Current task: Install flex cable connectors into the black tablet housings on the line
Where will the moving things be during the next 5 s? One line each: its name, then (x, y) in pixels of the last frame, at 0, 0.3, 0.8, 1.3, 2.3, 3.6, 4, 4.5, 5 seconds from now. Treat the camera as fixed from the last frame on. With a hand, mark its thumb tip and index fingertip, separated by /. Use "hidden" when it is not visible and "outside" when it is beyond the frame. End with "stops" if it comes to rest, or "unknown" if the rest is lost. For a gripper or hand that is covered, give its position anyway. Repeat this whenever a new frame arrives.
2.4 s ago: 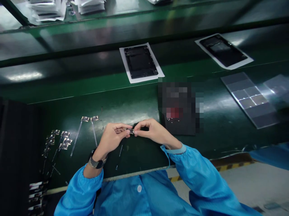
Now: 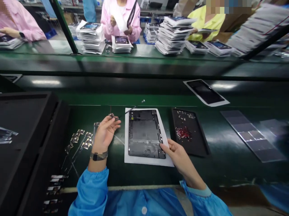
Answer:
flex cable with connector board: (121, 115) (123, 132) (134, 129) (149, 138) (150, 141) (151, 142) (153, 143) stops
left hand: (116, 119)/(113, 117) (114, 128)/(110, 128) (131, 131)/(125, 128) (147, 146)/(139, 136) (148, 154)/(151, 157) (149, 153)/(144, 149) (151, 155)/(145, 149) (152, 157)/(147, 152) (153, 155)/(148, 154)
right hand: (159, 143)/(159, 143) (160, 147)/(161, 151) (157, 151)/(153, 148) (150, 152)/(148, 155) (150, 152)/(149, 156) (150, 155)/(150, 158) stops

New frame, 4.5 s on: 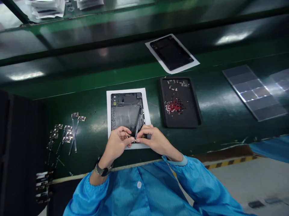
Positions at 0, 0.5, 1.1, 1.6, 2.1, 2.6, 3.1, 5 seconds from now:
black tablet housing on white sheet: (127, 116) (127, 116) (128, 121) (102, 61) (41, 62) stops
black tablet housing on white sheet: (172, 53) (172, 53) (172, 53) (172, 53) (172, 53) (160, 52) (149, 51) (131, 127)
flex cable with connector board: (137, 126) (138, 126) (46, 66) stops
left hand: (135, 138)/(131, 134) (135, 137)/(131, 136) (115, 96)/(117, 93) (94, 48)/(92, 48) (124, 54)/(121, 57) unknown
right hand: (135, 139)/(136, 141) (135, 138)/(135, 140) (145, 123)/(141, 123) (152, 114)/(148, 111) (153, 113)/(147, 114) (152, 113)/(147, 115) (165, 108)/(158, 109) (146, 106)/(146, 108)

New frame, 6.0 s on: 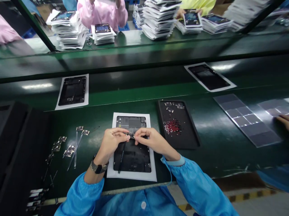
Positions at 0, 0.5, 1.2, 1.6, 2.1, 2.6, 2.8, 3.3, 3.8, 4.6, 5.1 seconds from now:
flex cable with connector board: (124, 146) (124, 148) (125, 150) (124, 149) (124, 150) (124, 148) (115, 141) (135, 132) (143, 138) (144, 143) (145, 144)
left hand: (131, 137)/(129, 132) (133, 139)/(131, 134) (134, 141)/(132, 136) (134, 140)/(131, 135) (134, 142)/(134, 137) (132, 139)/(132, 135) (116, 130)/(114, 126) (130, 138)/(128, 135) (139, 150)/(136, 146) (139, 156)/(137, 154) (140, 157)/(138, 154)
right hand: (134, 137)/(135, 139) (135, 140)/(136, 142) (135, 143)/(137, 144) (135, 142)/(137, 143) (134, 142)/(136, 143) (136, 140)/(136, 139) (143, 143)/(146, 145) (143, 158)/(142, 161) (140, 160)/(139, 164) stops

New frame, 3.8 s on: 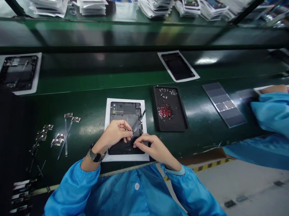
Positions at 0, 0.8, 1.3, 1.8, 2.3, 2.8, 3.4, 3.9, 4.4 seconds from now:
black tablet housing on white sheet: (126, 126) (126, 126) (126, 126) (126, 126) (126, 126) (126, 126) (126, 126) (100, 65) (83, 60)
black tablet housing on white sheet: (178, 66) (178, 66) (178, 66) (178, 66) (178, 66) (178, 66) (159, 64) (151, 69) (141, 76)
flex cable with connector board: hidden (148, 121) (151, 119) (154, 116) (161, 119) (156, 123) (96, 51) stops
left hand: (135, 134)/(132, 131) (134, 140)/(132, 138) (135, 141)/(133, 138) (140, 142)/(134, 139) (137, 142)/(134, 139) (126, 140)/(126, 142) (115, 97)/(114, 98) (95, 46)/(94, 44) (49, 76)/(50, 77)
right hand: (135, 143)/(134, 147) (136, 142)/(135, 148) (137, 142)/(135, 147) (137, 142)/(136, 146) (137, 143)/(136, 146) (148, 135)/(143, 133) (172, 74)/(171, 76) unknown

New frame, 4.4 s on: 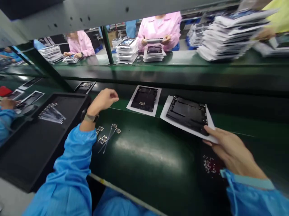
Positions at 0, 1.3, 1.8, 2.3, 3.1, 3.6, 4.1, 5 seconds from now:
black tablet housing on white sheet: (188, 116) (153, 151) stops
flex cable with connector board: hidden hidden hidden hidden (154, 152) (155, 152) (155, 154) (145, 156)
right hand: (195, 132)/(202, 137) (212, 163)/(209, 163) (234, 164)/(232, 165) (232, 162)/(231, 164) (156, 158)/(158, 161) (156, 157)/(157, 161) (156, 158)/(156, 161) (159, 158)/(159, 159)

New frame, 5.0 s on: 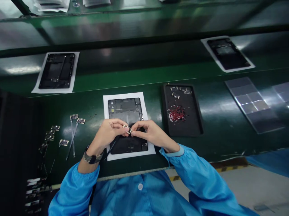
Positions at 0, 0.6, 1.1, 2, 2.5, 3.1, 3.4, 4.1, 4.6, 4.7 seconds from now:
flex cable with connector board: (118, 137) (113, 125) (122, 124) (130, 120) (138, 132) (139, 133) (139, 133) (140, 134) (139, 133) (138, 131)
left hand: (130, 129)/(127, 127) (106, 120)/(100, 116) (122, 122)/(116, 120) (131, 131)/(125, 126) (138, 142)/(135, 138) (136, 142)/(135, 140) (136, 143)/(135, 140) stops
right hand: (132, 132)/(132, 132) (141, 139)/(142, 140) (137, 140)/(136, 143) (140, 141)/(140, 143) (137, 143)/(137, 145) (136, 144)/(137, 147) (136, 145)/(137, 148) (137, 146)/(138, 149) (135, 144)/(137, 148) (135, 144)/(136, 147)

